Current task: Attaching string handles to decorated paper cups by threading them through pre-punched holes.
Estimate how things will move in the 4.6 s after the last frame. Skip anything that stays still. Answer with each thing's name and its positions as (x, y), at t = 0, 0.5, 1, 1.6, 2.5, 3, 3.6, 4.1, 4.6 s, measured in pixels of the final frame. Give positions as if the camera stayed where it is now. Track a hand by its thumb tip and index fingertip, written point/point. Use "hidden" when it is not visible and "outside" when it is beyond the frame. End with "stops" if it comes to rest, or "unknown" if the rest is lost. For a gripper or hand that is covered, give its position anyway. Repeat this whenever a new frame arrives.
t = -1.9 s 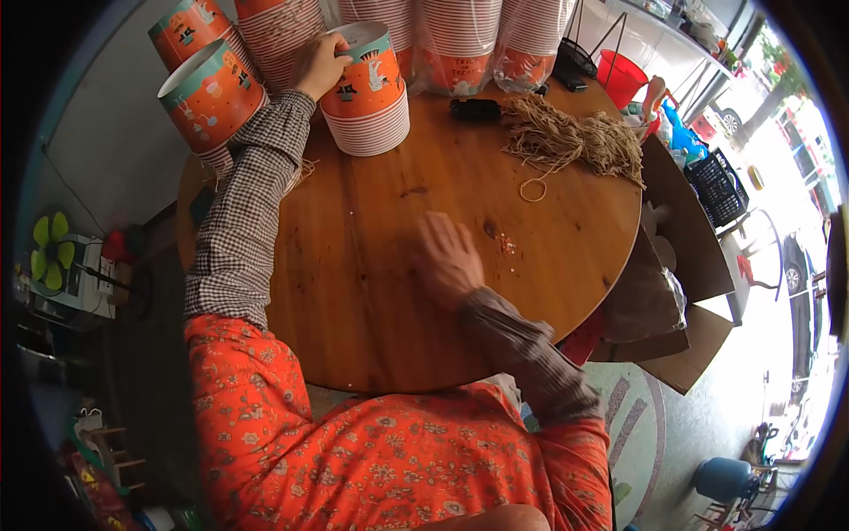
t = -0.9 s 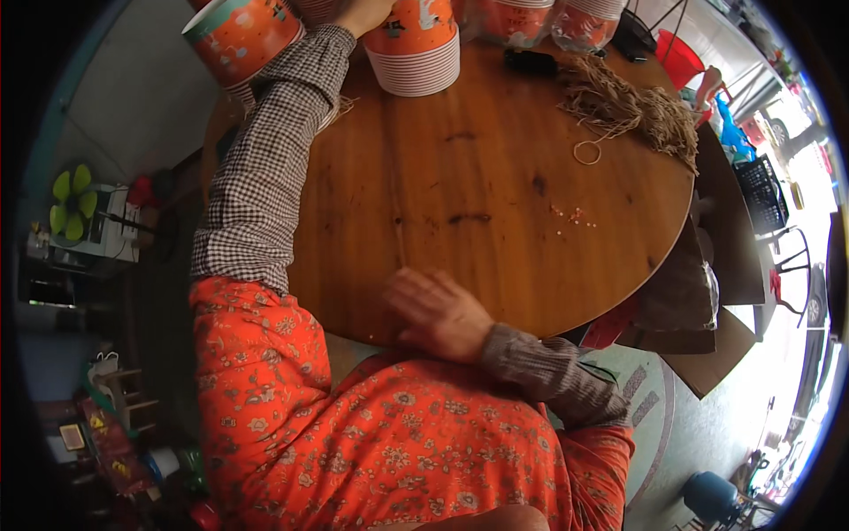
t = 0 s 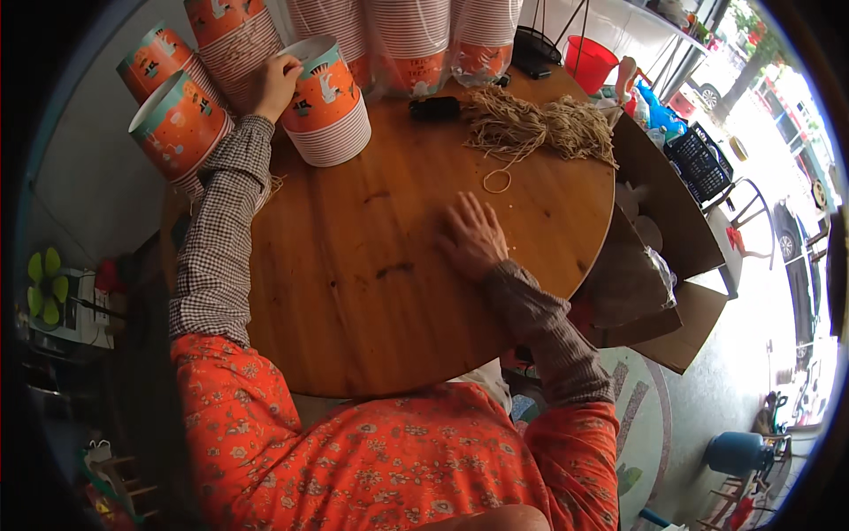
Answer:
orange decorated paper cup: (318, 84) (323, 82) (323, 82) (299, 76) (326, 161) (369, 195) (396, 205) (353, 183) (353, 183)
piece of twine string: (497, 179) (497, 179) (497, 179) (497, 179) (497, 179) (499, 172) (487, 175) (476, 189) (460, 202)
left hand: (299, 67)/(295, 64) (304, 67)/(300, 65) (310, 66)/(305, 65) (284, 40)/(281, 42) (211, 180)/(216, 158) (318, 229)/(325, 219) (421, 284)/(428, 278) (444, 267)/(429, 226) (426, 252)/(432, 242)
right hand: (443, 239)/(449, 207) (497, 216)/(501, 199) (505, 249)/(502, 229) (453, 224)/(451, 213) (507, 218)/(516, 199) (488, 186)/(493, 178) (460, 202)/(462, 201) (452, 222)/(451, 218) (433, 239)/(432, 230)

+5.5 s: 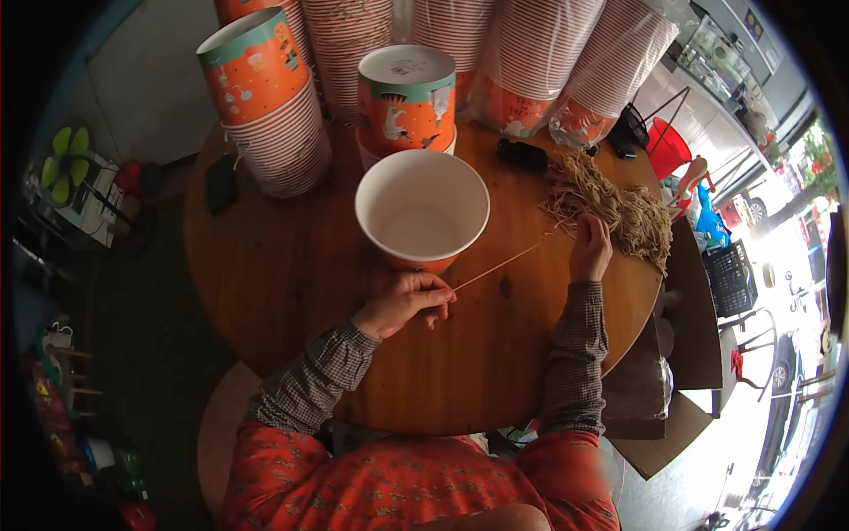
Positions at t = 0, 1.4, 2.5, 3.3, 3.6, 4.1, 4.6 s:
orange decorated paper cup: (422, 210) (422, 210) (422, 210) (459, 221) (463, 215) (466, 216) (470, 220)
piece of twine string: (496, 267) (531, 283) (551, 279) (557, 278) (579, 272) stops
left hand: (450, 293)/(452, 301) (450, 280)/(454, 301) (448, 283)/(451, 257) (421, 263)/(405, 256) (421, 264)/(409, 255) (427, 273)/(414, 261) (435, 280)/(421, 265)
right hand: (584, 223)/(584, 218) (463, 295)/(461, 291) (492, 268)/(490, 272) (539, 246)/(536, 244) (533, 249)/(530, 246) stops

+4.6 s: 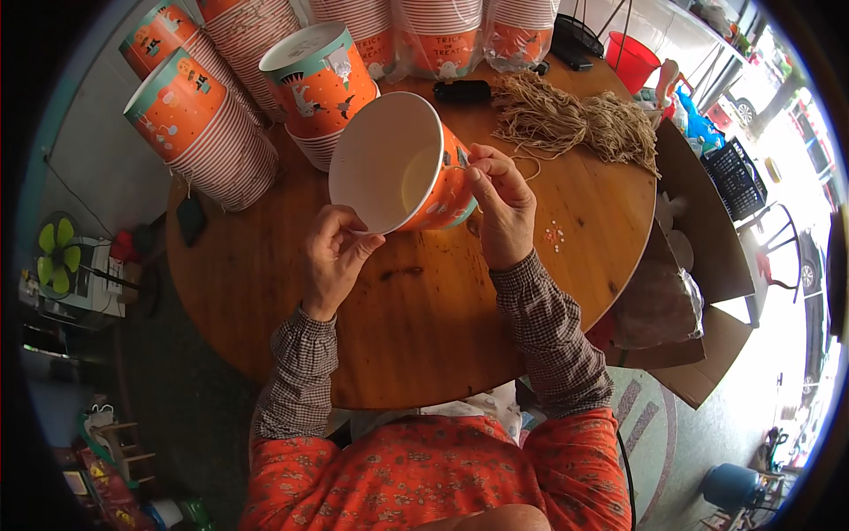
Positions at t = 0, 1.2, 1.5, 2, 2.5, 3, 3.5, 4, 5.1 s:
orange decorated paper cup: (399, 163) (391, 168) (382, 175) (354, 178) (354, 178) (354, 178) (354, 178) (338, 200) (334, 214)
piece of twine string: (509, 167) (520, 179) (518, 183) (511, 187) (492, 199) (493, 199) (458, 235) (481, 214) (478, 216)
left hand: (379, 235)/(364, 226) (380, 237)/(358, 230) (375, 236)/(347, 233) (358, 239)/(348, 229) (388, 230)/(395, 248) (396, 236)/(390, 239) (414, 219)/(395, 189) (376, 227)/(370, 186) (375, 228)/(381, 219)
right hand: (470, 174)/(468, 170) (455, 190)/(460, 188) (448, 193)/(452, 190) (442, 205)/(443, 205) (422, 239)/(417, 233) (418, 236)/(413, 226) (447, 187)/(443, 193) (412, 205)/(410, 202) (397, 232)/(405, 225)

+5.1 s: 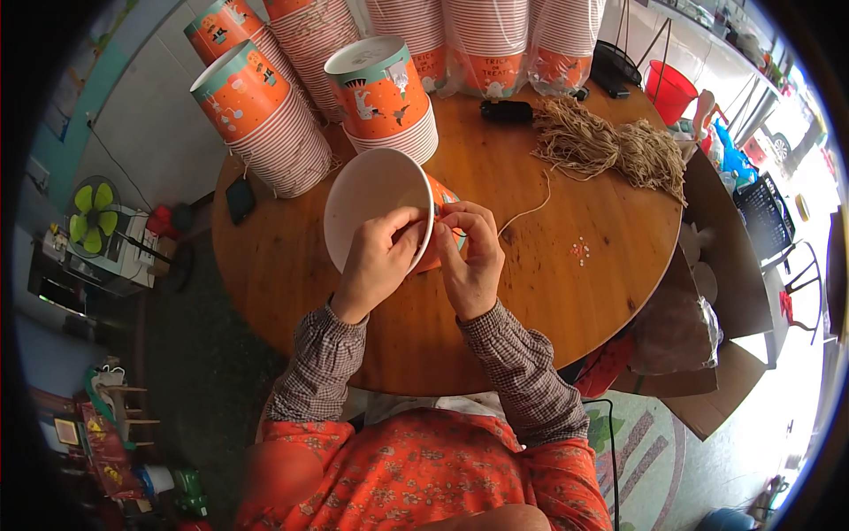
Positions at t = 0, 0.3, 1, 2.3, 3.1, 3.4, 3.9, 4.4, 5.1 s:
orange decorated paper cup: (385, 206) (387, 207) (400, 223) stops
piece of twine string: (511, 222) (518, 216) (443, 225) (473, 265) (465, 260) (468, 268) (471, 269) (465, 267) (463, 267)
left hand: (420, 222)/(426, 216) (423, 218)/(424, 215) (432, 226)/(436, 218) (462, 234)/(465, 241) (454, 229)/(447, 235) (459, 232)/(462, 237) (455, 231)/(462, 239) (453, 236)/(453, 229) (454, 237)/(452, 234)
right hand: (438, 228)/(446, 222) (458, 236)/(464, 223) (448, 233)/(448, 226) (490, 232)/(489, 224) (481, 253)/(481, 245) (472, 241)/(469, 231) (477, 233)/(478, 230) (466, 254)/(469, 244) (463, 255)/(468, 246)

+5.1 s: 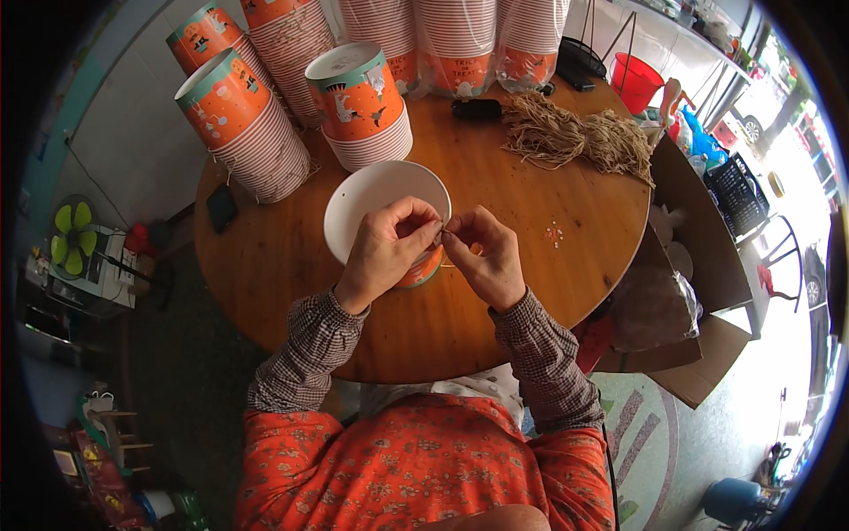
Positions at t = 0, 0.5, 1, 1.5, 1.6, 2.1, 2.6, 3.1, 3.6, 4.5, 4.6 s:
orange decorated paper cup: (387, 215) (387, 215) (387, 215) (387, 215) (387, 215) (387, 215) (387, 215) (387, 215) (387, 215) (390, 213) (415, 222)
piece of twine string: (446, 252) (444, 250) (446, 247) (456, 253) (455, 253) (456, 253) (457, 243) (454, 230) (458, 244) (462, 219) (464, 216)
left hand: (436, 225)/(434, 222) (432, 226)/(436, 220) (428, 217)/(435, 221) (431, 213)/(444, 218) (436, 218)/(447, 222) (443, 227)/(446, 224) (441, 226)/(441, 223) (440, 229)/(438, 226) (450, 236)/(446, 229) (425, 229)/(431, 221) (434, 229)/(444, 213)
right hand: (445, 241)/(449, 233) (447, 232)/(451, 227) (446, 228)/(446, 224) (453, 227)/(458, 219) (457, 228)/(460, 220) (457, 228)/(462, 221) (459, 221)/(459, 223) (462, 221)/(463, 223) (461, 219)/(463, 221) (479, 213)/(482, 210) (473, 209)/(476, 210)

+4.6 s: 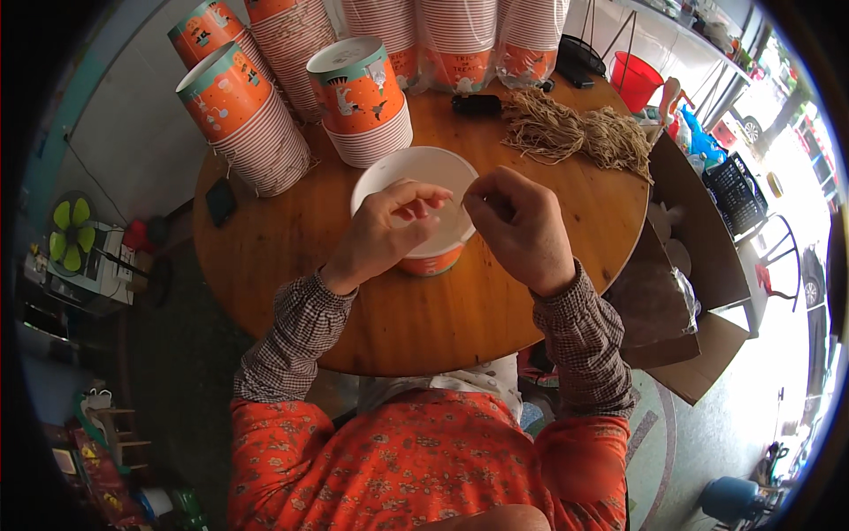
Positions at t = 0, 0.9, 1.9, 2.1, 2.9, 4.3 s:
orange decorated paper cup: (417, 208) (435, 203) (456, 215) (457, 217) (423, 272) (415, 269)
piece of twine string: (464, 206) (484, 211) (504, 214) (509, 216) (499, 212) (464, 256)
left hand: (434, 219)/(444, 203) (467, 227)/(463, 220) (486, 272)/(476, 266) (484, 274)/(472, 270) (352, 254)/(363, 259) (474, 292)/(472, 281)
right hand: (474, 199)/(476, 200) (505, 202)/(508, 200) (532, 179)/(539, 177) (540, 174)/(546, 172) (548, 191)/(547, 190) (490, 283)/(482, 271)

